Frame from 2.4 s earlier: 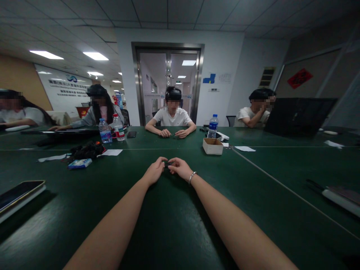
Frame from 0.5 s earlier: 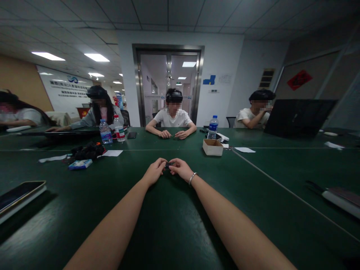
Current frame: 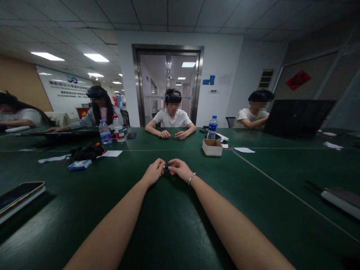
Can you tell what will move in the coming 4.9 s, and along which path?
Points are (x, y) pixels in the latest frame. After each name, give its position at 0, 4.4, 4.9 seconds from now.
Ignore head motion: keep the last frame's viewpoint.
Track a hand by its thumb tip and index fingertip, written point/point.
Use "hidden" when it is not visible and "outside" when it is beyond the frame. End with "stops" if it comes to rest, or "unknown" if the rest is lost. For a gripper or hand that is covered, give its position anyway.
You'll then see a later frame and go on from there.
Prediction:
black binder clip: (167, 166) (186, 171) (179, 173)
right hand: (167, 168)/(169, 164) (184, 176)/(185, 170) (177, 179)/(178, 174)

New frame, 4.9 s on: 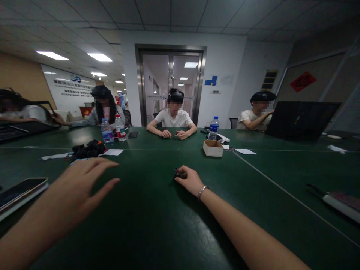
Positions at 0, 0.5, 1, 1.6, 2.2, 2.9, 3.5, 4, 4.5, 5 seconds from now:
black binder clip: (179, 173) (181, 173) (170, 165) (169, 165) (169, 165) (171, 165) (170, 164) (172, 164) stops
left hand: (129, 182)/(132, 167) (178, 169)/(178, 168) (167, 161)/(167, 164) (168, 163)/(166, 164) (167, 162)/(166, 164) (167, 162)/(167, 165) (167, 160)/(166, 169) (169, 163)/(168, 163) (168, 161)/(167, 166) (169, 162)/(168, 161)
right hand: (177, 179)/(178, 174) (181, 177)/(178, 172) (169, 170)/(169, 165) (171, 168)/(172, 162) (171, 169)/(172, 163) (173, 166)/(174, 163) (173, 167)/(173, 162) (175, 162)/(175, 162) stops

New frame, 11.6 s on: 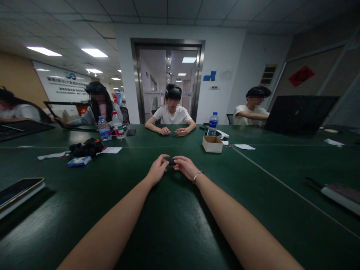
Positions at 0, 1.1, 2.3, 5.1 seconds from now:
left hand: (168, 161)/(170, 158) (168, 161)/(170, 158) (175, 168)/(171, 167) (145, 181)/(145, 180)
right hand: (174, 161)/(174, 159) (174, 161)/(174, 159) (169, 173)/(169, 172) unknown

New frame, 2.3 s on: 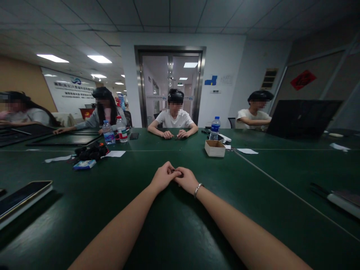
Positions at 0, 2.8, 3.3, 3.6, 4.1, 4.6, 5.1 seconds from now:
black binder clip: (176, 173) hidden hidden (330, 244) stops
black binder clip: hidden (142, 184) (173, 168) (170, 169) (177, 172) (175, 170) (175, 166)
left hand: (179, 172)/(174, 172) (149, 186)/(150, 184) (178, 171)/(177, 170) (176, 172)/(174, 170) (172, 169)/(173, 159) (172, 168)/(172, 164) (171, 167)/(170, 165)

